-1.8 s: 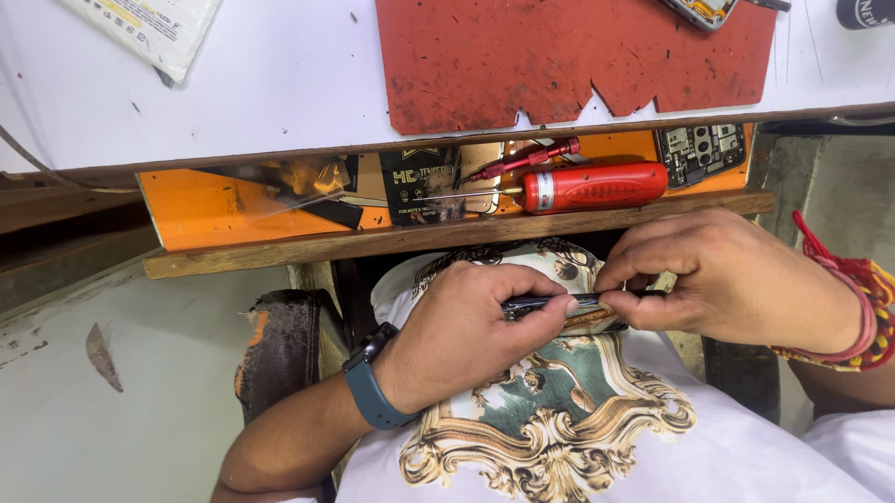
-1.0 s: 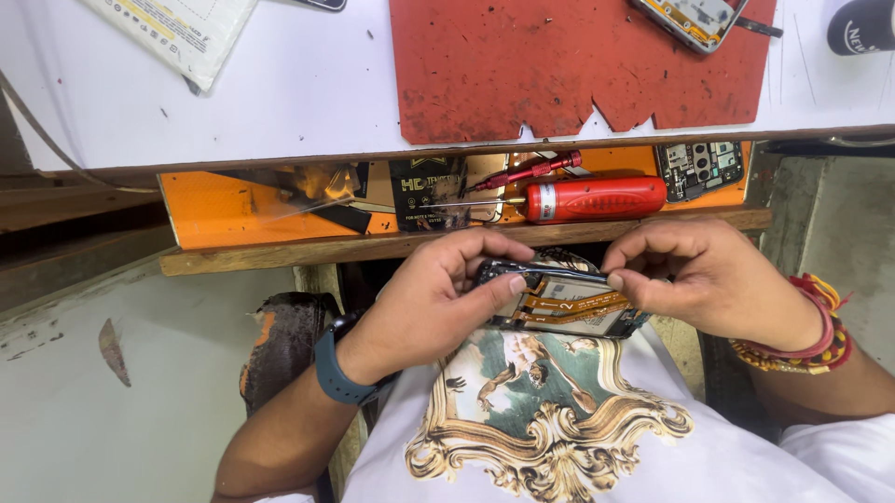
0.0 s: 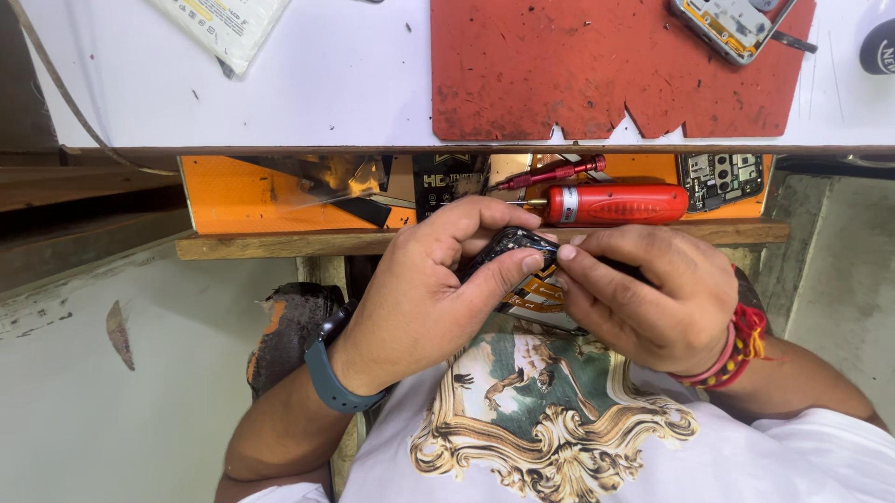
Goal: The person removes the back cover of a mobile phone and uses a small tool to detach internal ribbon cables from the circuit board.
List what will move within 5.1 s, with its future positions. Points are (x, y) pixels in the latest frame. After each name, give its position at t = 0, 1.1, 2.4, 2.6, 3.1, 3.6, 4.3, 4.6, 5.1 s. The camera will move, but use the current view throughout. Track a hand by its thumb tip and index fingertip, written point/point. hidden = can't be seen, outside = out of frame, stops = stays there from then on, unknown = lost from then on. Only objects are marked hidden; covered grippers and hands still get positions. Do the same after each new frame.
left hand: (531, 260)/(532, 225) (550, 275)/(549, 248) (547, 277)/(527, 247) (552, 285)/(531, 261) (556, 300)/(561, 275) (566, 309)/(559, 293) (561, 318)/(552, 304) (564, 319)/(555, 305) (566, 320)/(557, 311)
right hand: (570, 272)/(568, 253) (585, 275)/(578, 255) (573, 281)/(569, 260) (581, 290)/(579, 270) (600, 308)/(593, 286) (609, 312)/(600, 292) (651, 317)/(643, 302) (663, 320)/(648, 304) (666, 317)/(648, 302)

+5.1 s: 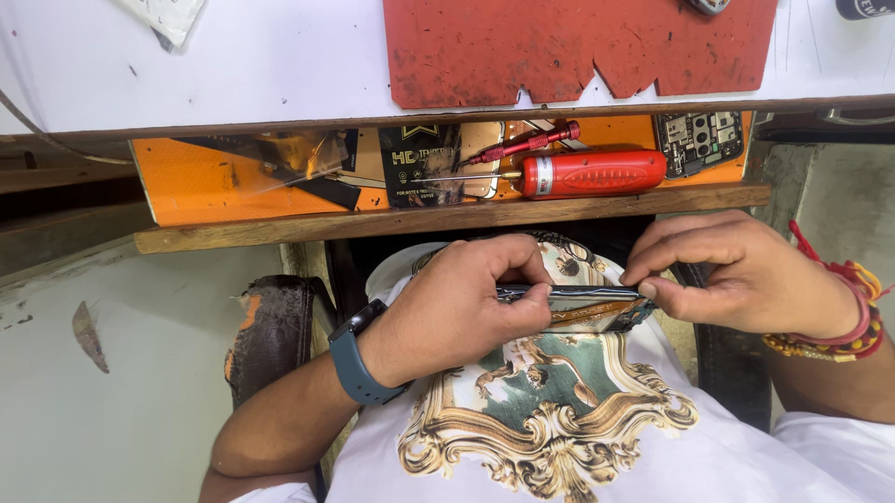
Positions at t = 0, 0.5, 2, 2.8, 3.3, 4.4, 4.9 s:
left hand: (546, 302)/(537, 293) (545, 297)/(535, 285) (563, 188)/(549, 67) (566, 204)/(588, 97) (629, 293)/(702, 231) unknown
right hand: (650, 295)/(632, 280) (618, 303)/(611, 286) (642, 143)/(630, 120) (606, 198)/(643, 96) (623, 196)/(631, 128) (538, 103)/(540, 50) (515, 121)/(520, 73)

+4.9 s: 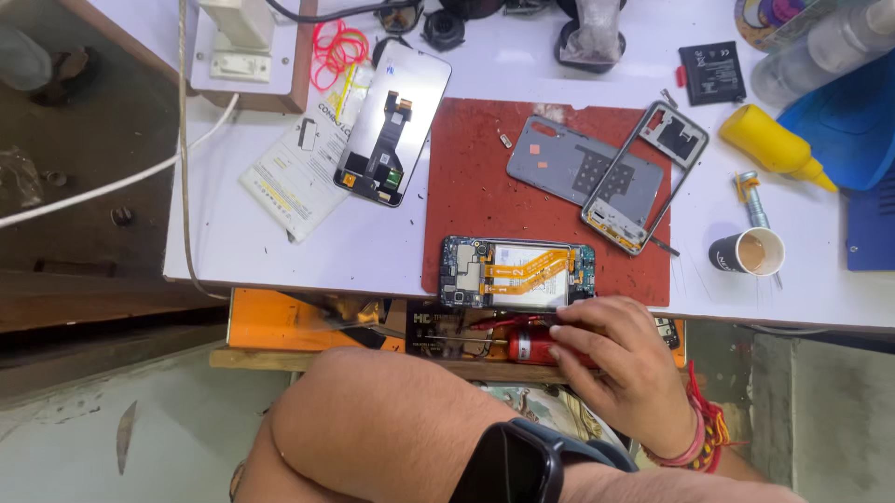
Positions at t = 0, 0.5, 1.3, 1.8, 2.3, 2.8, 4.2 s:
dark paper cup of tea: (748, 253) (748, 253) (748, 253) (761, 338) hidden hidden (852, 278)
right hand: (557, 357)/(561, 333) (581, 333)/(583, 310) (757, 270)/(863, 238) (713, 357)/(835, 307) (729, 473)/(754, 456) (709, 441)/(727, 424) (828, 280)/(842, 275)

